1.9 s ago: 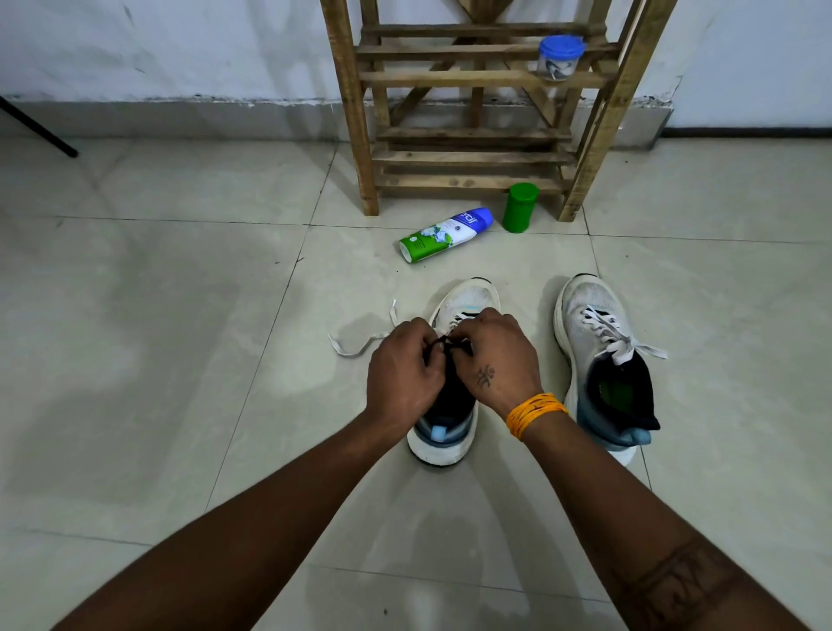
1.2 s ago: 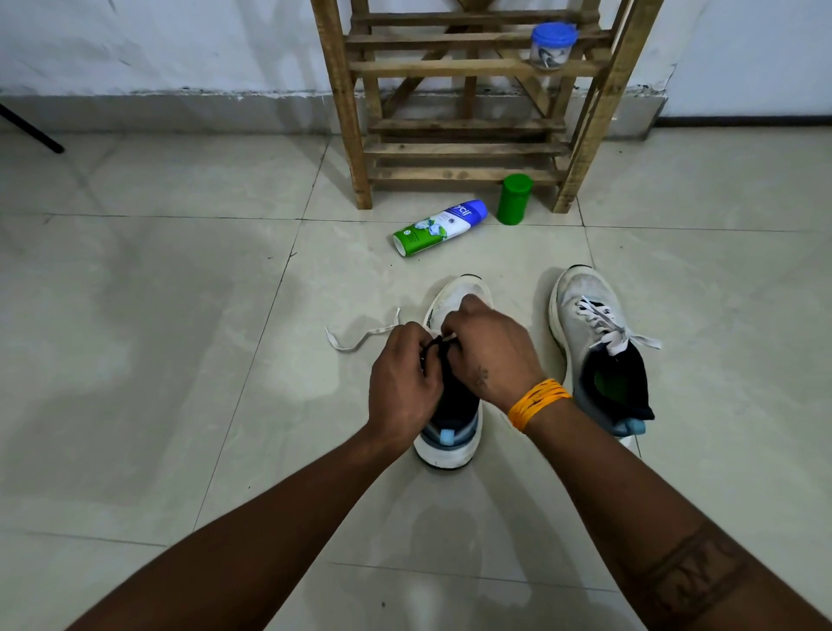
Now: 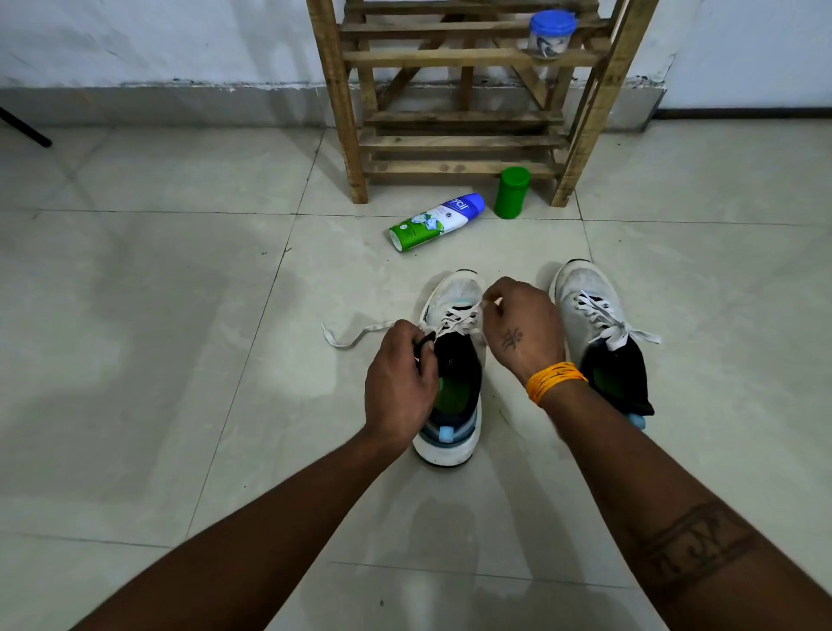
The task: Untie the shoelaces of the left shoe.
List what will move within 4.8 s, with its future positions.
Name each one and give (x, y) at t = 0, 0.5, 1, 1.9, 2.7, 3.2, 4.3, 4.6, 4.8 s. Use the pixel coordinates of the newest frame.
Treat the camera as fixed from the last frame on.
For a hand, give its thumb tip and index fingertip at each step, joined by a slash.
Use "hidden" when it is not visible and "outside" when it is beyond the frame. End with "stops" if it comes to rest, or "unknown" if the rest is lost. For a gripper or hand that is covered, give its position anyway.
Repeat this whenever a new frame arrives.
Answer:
left hand: (424, 344)/(417, 348) (406, 343)/(401, 352) (426, 339)/(421, 346) (446, 326)/(451, 315) (461, 331)/(458, 324) (438, 311)/(433, 299) (432, 316)/(427, 318) (413, 308)/(405, 293) (452, 330)/(453, 322)
right hand: (490, 302)/(492, 295) (490, 300)/(495, 309) (448, 340)/(463, 334) (469, 341)/(474, 344) (475, 343)/(480, 347) stops

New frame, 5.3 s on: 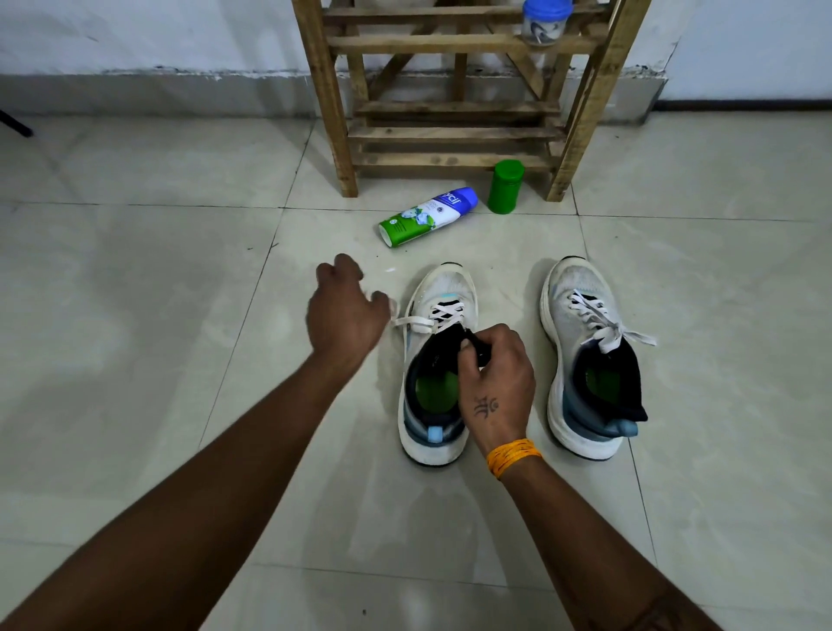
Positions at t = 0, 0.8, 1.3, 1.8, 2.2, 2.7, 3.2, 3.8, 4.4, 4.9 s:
white and blue sneaker: (438, 367) (438, 375) (437, 373) (439, 375) (435, 374) (439, 379) stops
left hand: (385, 297)/(369, 288) (407, 352)/(399, 355) (406, 352)/(399, 357) (412, 353)/(404, 356) (405, 352)/(396, 357) (412, 354)/(401, 361) (405, 354)/(397, 359) (421, 354)/(411, 362) (428, 341)/(416, 333) (419, 342)/(418, 334)
right hand: (469, 342)/(475, 349) (480, 308)/(484, 322) (450, 312)/(464, 318) (433, 335)/(431, 324) (452, 312)/(453, 308) (476, 309)/(477, 308) (494, 299)/(492, 302) (458, 330)/(458, 352) (437, 339)/(442, 349) (428, 343)/(432, 348)

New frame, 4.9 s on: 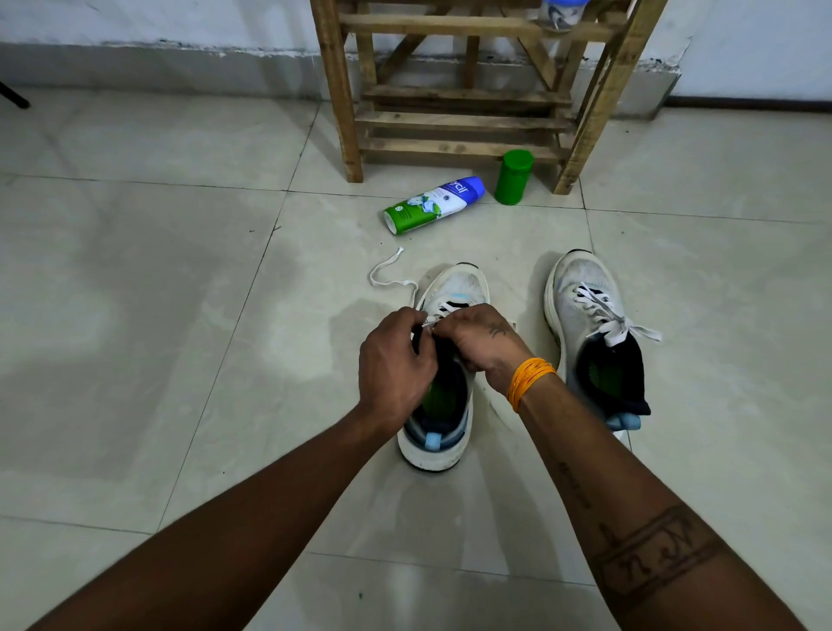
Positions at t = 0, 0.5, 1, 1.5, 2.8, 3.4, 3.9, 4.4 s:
white shoelace: (435, 315) (434, 316) (442, 312) (464, 307) (452, 311) (450, 309) (449, 313) (426, 306)
left hand: (425, 330)/(423, 322) (418, 329)/(417, 332) (426, 327)/(420, 331) (444, 316)/(440, 318) (425, 302)/(422, 305) (429, 307)/(426, 307) (447, 323)/(449, 311) (429, 333)/(415, 340)
right hand: (433, 331)/(438, 337) (435, 331)/(437, 337) (507, 290)/(516, 286) (472, 333)/(472, 333) (479, 339)/(476, 340) (477, 338)/(474, 341) (476, 339)/(474, 344) (454, 323)/(459, 333)

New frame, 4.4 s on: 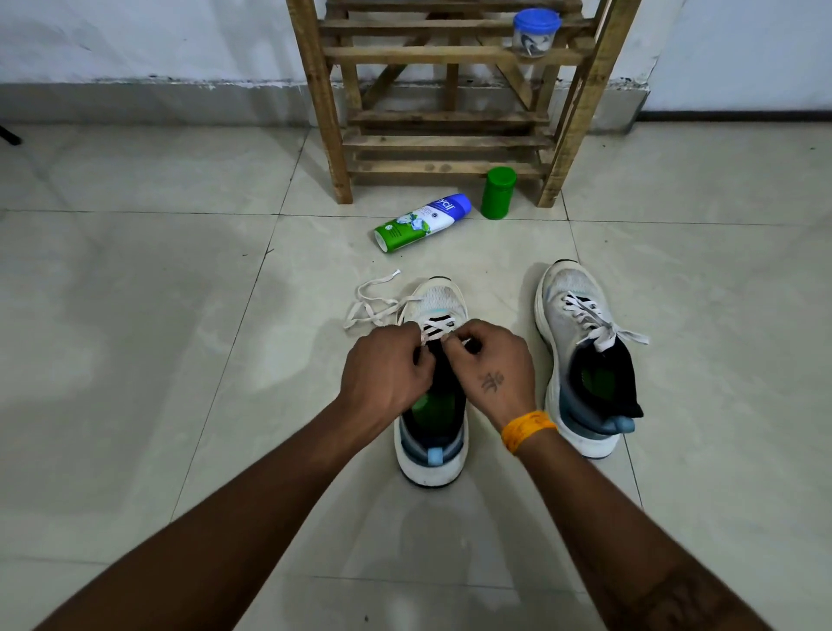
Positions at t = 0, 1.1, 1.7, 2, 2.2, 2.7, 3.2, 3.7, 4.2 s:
white shoelace: (419, 321) (396, 326) (405, 335) (425, 332) (429, 332) (424, 331) (420, 333) (424, 329) (439, 328)
left hand: (423, 347)/(409, 355) (399, 352)/(395, 362) (403, 352)/(399, 363) (397, 351)/(395, 364) (400, 353)/(397, 365) (398, 353)/(396, 363) (403, 353)/(398, 362) (403, 352)/(393, 368) (431, 337)/(431, 330)
right hand: (447, 336)/(453, 346) (438, 319)/(441, 320) (425, 338)/(426, 334) (465, 313)/(477, 316) (475, 319)/(480, 307) (467, 321)/(479, 329) (432, 338)/(433, 322) (476, 319)/(484, 324) (444, 353)/(446, 345)

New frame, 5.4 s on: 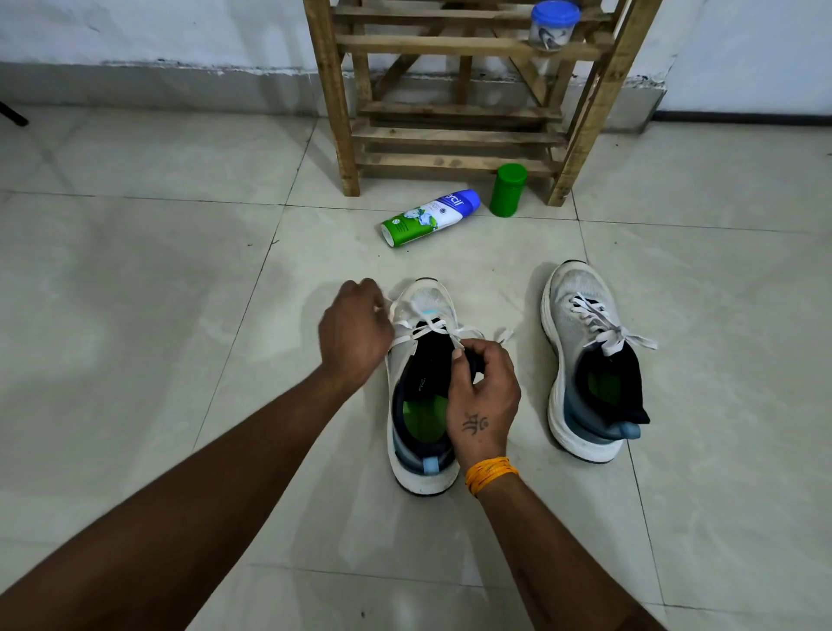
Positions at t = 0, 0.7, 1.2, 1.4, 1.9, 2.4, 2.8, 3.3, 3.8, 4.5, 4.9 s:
white shoelace: (421, 328) (422, 322) (447, 325) (425, 326) (413, 324) (416, 329) (439, 327) (374, 306) (380, 316) (398, 334) (392, 329)
left hand: (378, 310)/(377, 305) (380, 308)/(377, 308) (428, 331)/(422, 332) (404, 304)/(400, 300) (377, 309)/(379, 304) (381, 314)/(373, 311) (423, 322)/(418, 318) (431, 345)/(408, 342) (401, 360)/(391, 367) (396, 361)/(390, 369) (394, 364)/(389, 371)
right hand: (463, 353)/(460, 351) (469, 350)/(466, 347) (468, 354)/(467, 350) (472, 354)/(470, 351) (470, 358)/(468, 354) (471, 359)/(468, 355) (469, 360)/(468, 355) (466, 348)/(466, 358) (422, 338)/(421, 333) (432, 336)/(436, 328) (427, 336)/(437, 329)

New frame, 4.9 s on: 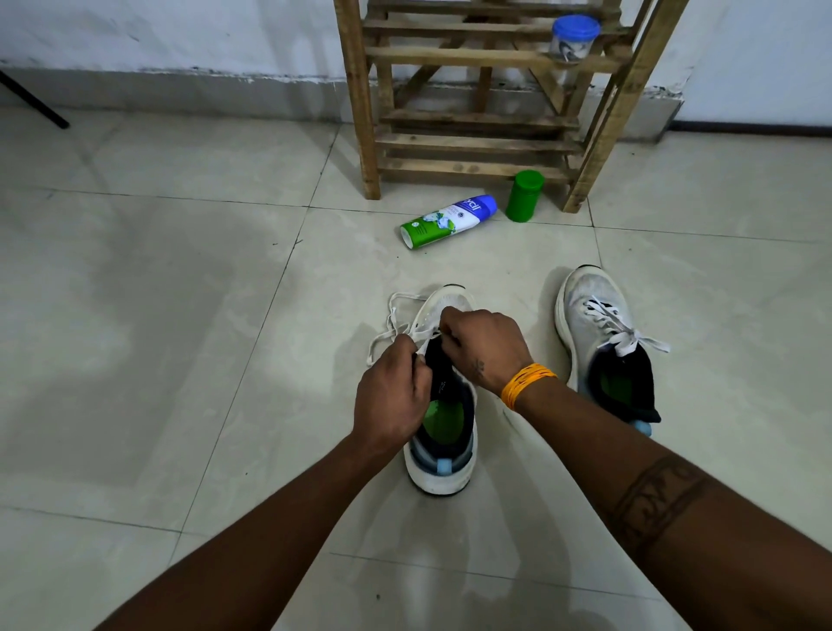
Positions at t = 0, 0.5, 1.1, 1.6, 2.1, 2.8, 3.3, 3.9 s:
white shoelace: (411, 327) (422, 328) (441, 331) (445, 334) (439, 332) (419, 337) (418, 335) (425, 329)
right hand: (445, 334)/(455, 327) (454, 334)/(450, 320) (507, 305)/(518, 306) (502, 309)/(506, 314) (485, 315)/(491, 316) (446, 330)/(447, 327) (449, 334)/(449, 323) (449, 328)/(447, 313)

